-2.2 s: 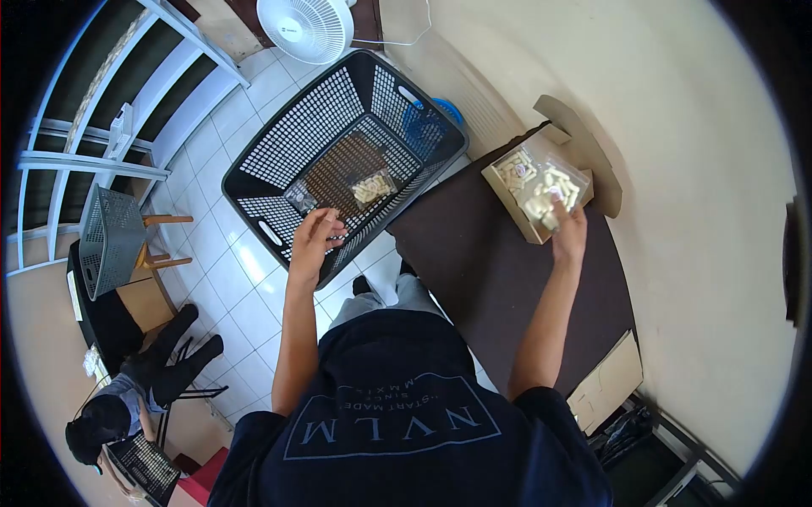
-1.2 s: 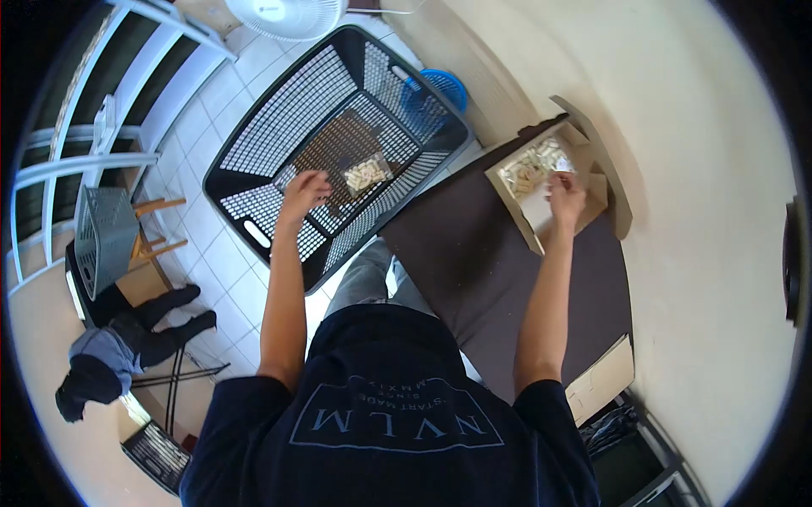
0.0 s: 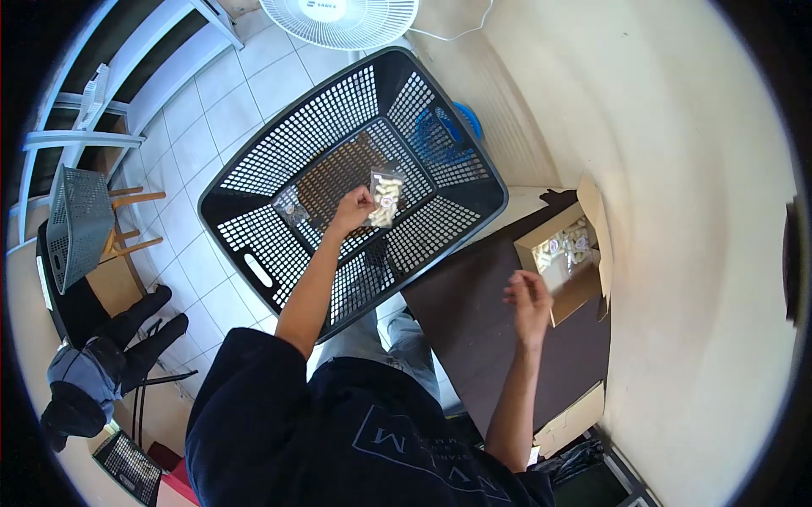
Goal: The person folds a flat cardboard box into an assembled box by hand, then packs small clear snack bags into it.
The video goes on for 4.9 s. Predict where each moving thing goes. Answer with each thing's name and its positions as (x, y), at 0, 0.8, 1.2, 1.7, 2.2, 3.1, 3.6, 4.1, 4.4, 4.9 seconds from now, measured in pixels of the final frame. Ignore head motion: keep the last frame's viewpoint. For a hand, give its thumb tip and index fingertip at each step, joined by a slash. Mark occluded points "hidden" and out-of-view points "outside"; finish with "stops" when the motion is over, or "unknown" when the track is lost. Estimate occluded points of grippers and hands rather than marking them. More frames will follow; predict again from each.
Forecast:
clear snack bag: (384, 200) (501, 387) (503, 416) (495, 407) (522, 367) (569, 278) (573, 274) stops
left hand: (373, 210)/(369, 206) (512, 366)/(509, 371) (538, 405)/(532, 401) (521, 382)/(513, 385) (487, 349)/(499, 342) (442, 316)/(441, 312) (362, 277)/(360, 273) (535, 307)/(548, 288) (541, 310)/(544, 299) (443, 325)/(441, 316)
right hand: (518, 276)/(516, 273) (504, 402)/(512, 383) (532, 414)/(527, 411) (524, 419)/(515, 422) (530, 388)/(538, 375) (591, 282)/(593, 266) (592, 265)/(601, 256) (627, 283)/(644, 276) (654, 286)/(671, 283) (644, 291)/(658, 281)

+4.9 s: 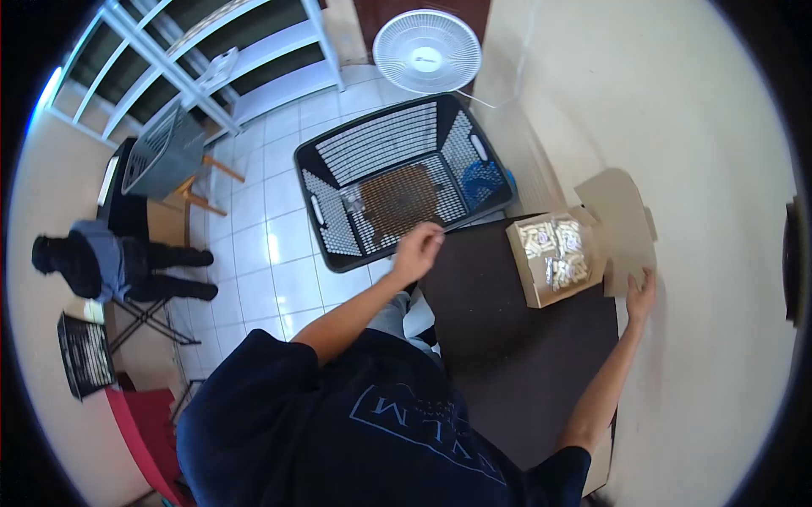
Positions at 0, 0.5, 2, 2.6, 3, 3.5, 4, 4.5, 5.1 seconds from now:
black plastic basket: (403, 184) (396, 182) (241, 124) (246, 78) (249, 61) (253, 41) (265, 36) (257, 27) (257, 28)
left hand: (440, 239)/(440, 231) (336, 222)/(331, 225) (217, 166)/(219, 167) (189, 110)/(197, 120) (201, 86)/(203, 84) (207, 65)/(209, 64) (224, 56)/(224, 56) (225, 49)/(226, 51) (226, 48)/(226, 52)
right hand: (631, 275)/(645, 266) (576, 329)/(577, 325) (259, 132)/(272, 119) (277, 55)/(278, 51) (276, 38)/(278, 35) (280, 20)/(283, 17) (294, 10)/(299, 11) outside outside

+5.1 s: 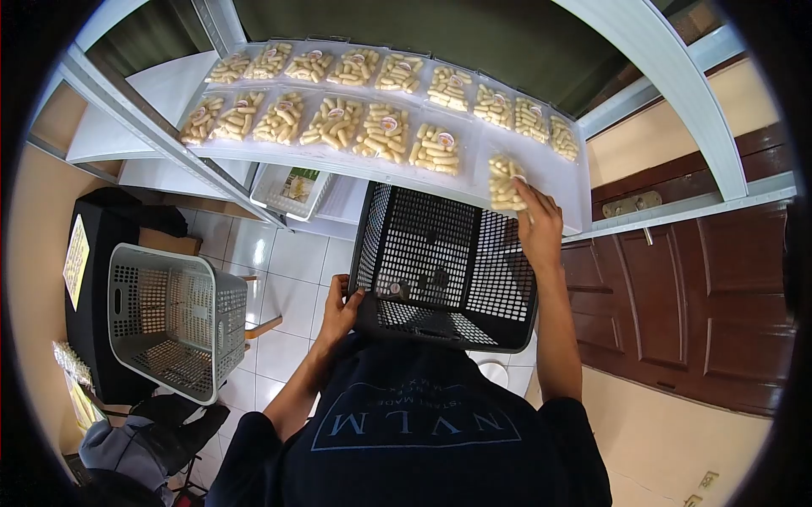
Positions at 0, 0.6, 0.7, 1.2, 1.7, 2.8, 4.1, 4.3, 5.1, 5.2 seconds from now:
pair of clear snack bags: (506, 183) (448, 273) (435, 274) (430, 282) (430, 282) (430, 282) hidden hidden hidden hidden
pair of clear snack bags: (410, 141) (411, 138) (412, 140) (454, 217) (428, 279) (388, 293) hidden hidden hidden hidden
pair of clear snack bags: (306, 120) (306, 120) (306, 120) (306, 120) (306, 120) (390, 142) (454, 256) (459, 257) (475, 259) (475, 259)
pair of clear snack bags: (221, 118) (221, 118) (221, 118) (221, 118) (221, 118) (228, 115) (433, 288) (433, 286) (440, 277) (440, 277)
bunch of four clear snack bags: (511, 113) (511, 113) (511, 113) (511, 113) (511, 113) (511, 113) (511, 113) (511, 113) (510, 134) (504, 151)
left hand: (360, 289)/(353, 279) (450, 194)/(445, 144) (453, 182)/(449, 135) (447, 246)/(468, 229) (425, 308)/(425, 294) (240, 114)/(214, 102) (428, 306)/(438, 281) (429, 319)/(430, 297) (512, 162)/(505, 123) (508, 182)/(505, 144)
right hand: (520, 209)/(517, 180) (447, 267)/(453, 263) (445, 262)/(452, 259) (516, 257)/(508, 260) (394, 154)/(399, 141) (371, 165)/(358, 139) (447, 284)/(445, 271) (461, 279)/(457, 268) (529, 146)/(541, 134) (528, 167)/(540, 155)

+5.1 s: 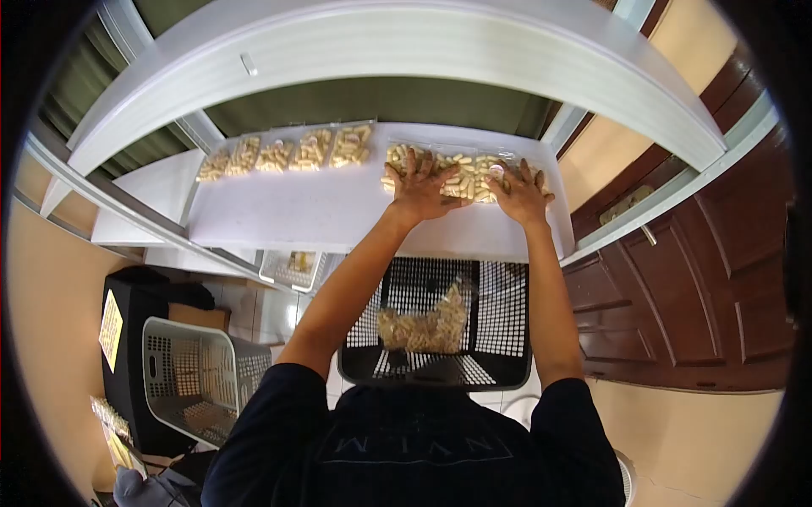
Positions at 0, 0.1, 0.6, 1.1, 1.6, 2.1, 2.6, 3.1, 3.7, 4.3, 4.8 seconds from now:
bunch of four clear snack bags: (467, 176) (463, 196) (437, 314) (423, 332) (423, 331) (423, 331) (423, 331) hidden hidden hidden hidden
bunch of five clear snack bags: (274, 156) (274, 156) (274, 156) (274, 156) (275, 157) (338, 156) (427, 228) (431, 326) (413, 327) hidden hidden
left hand: (467, 207)/(455, 168) (465, 228)/(458, 190) (430, 348)/(438, 318) (387, 349)/(403, 333) (242, 152)/(223, 142) (323, 170)/(308, 150) (413, 245)/(401, 219) (412, 338)/(415, 316) (389, 333)/(392, 321) (357, 316)/(353, 291) (347, 365)/(350, 337)
right hand: (484, 184)/(500, 167) (486, 206)/(502, 189) (462, 318)/(468, 300) (435, 331)/(438, 330) (300, 183)/(303, 142) (335, 186)/(355, 158) (432, 262)/(443, 232) (429, 349)/(435, 328) (484, 317)/(487, 313) (509, 331)/(511, 322) (502, 367)/(503, 353)

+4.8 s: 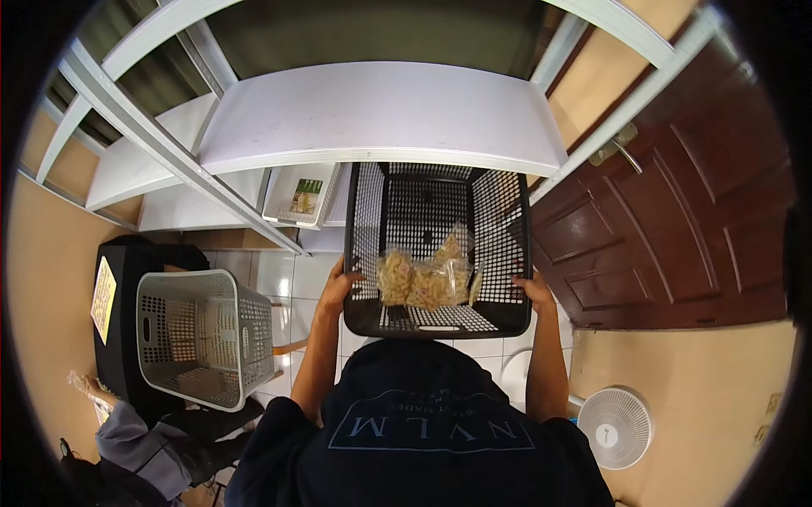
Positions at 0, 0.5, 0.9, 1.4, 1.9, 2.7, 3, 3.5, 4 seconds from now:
black plastic basket: (438, 247) (432, 333) (444, 407) (436, 485) outside outside outside (521, 492) (524, 493)
left hand: (360, 279)/(362, 252) (342, 385)/(343, 362) (352, 411)/(367, 390) (359, 475)/(378, 462) outside outside outside (487, 500)/(494, 491) outside
right hand: (512, 279)/(511, 268) (493, 392)/(493, 383) (463, 465)/(470, 456) outside outside outside outside outside outside

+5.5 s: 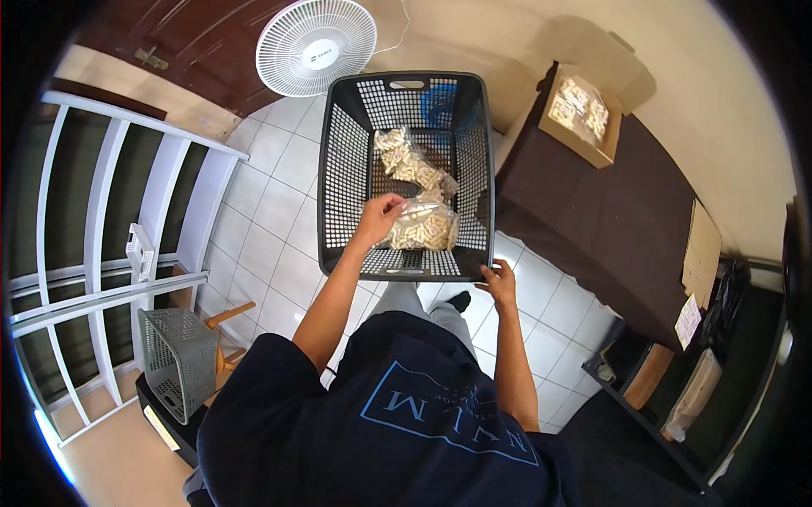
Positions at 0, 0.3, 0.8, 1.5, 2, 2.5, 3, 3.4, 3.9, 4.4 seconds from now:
clear snack bag: (416, 222) (471, 251) (627, 370) (687, 405) (681, 395) (634, 371) (582, 368) (609, 303) (609, 192) (625, 159)
left hand: (404, 207)/(403, 206) (461, 222)/(460, 223) (655, 322)/(633, 333) (711, 356)/(693, 355) (701, 354)/(689, 353) (648, 337)/(635, 339) (599, 347)/(584, 346) (625, 270)/(613, 284) (604, 156)/(594, 177) (598, 121)/(605, 131)
right hand: (482, 266)/(488, 261) (529, 260)/(536, 246) (653, 348)/(646, 341) (673, 393)/(687, 370) (680, 377)/(678, 365) (633, 361)/(628, 355) (601, 357)/(602, 348) (625, 283)/(622, 285) (625, 203)/(623, 215) (627, 171)/(625, 163)

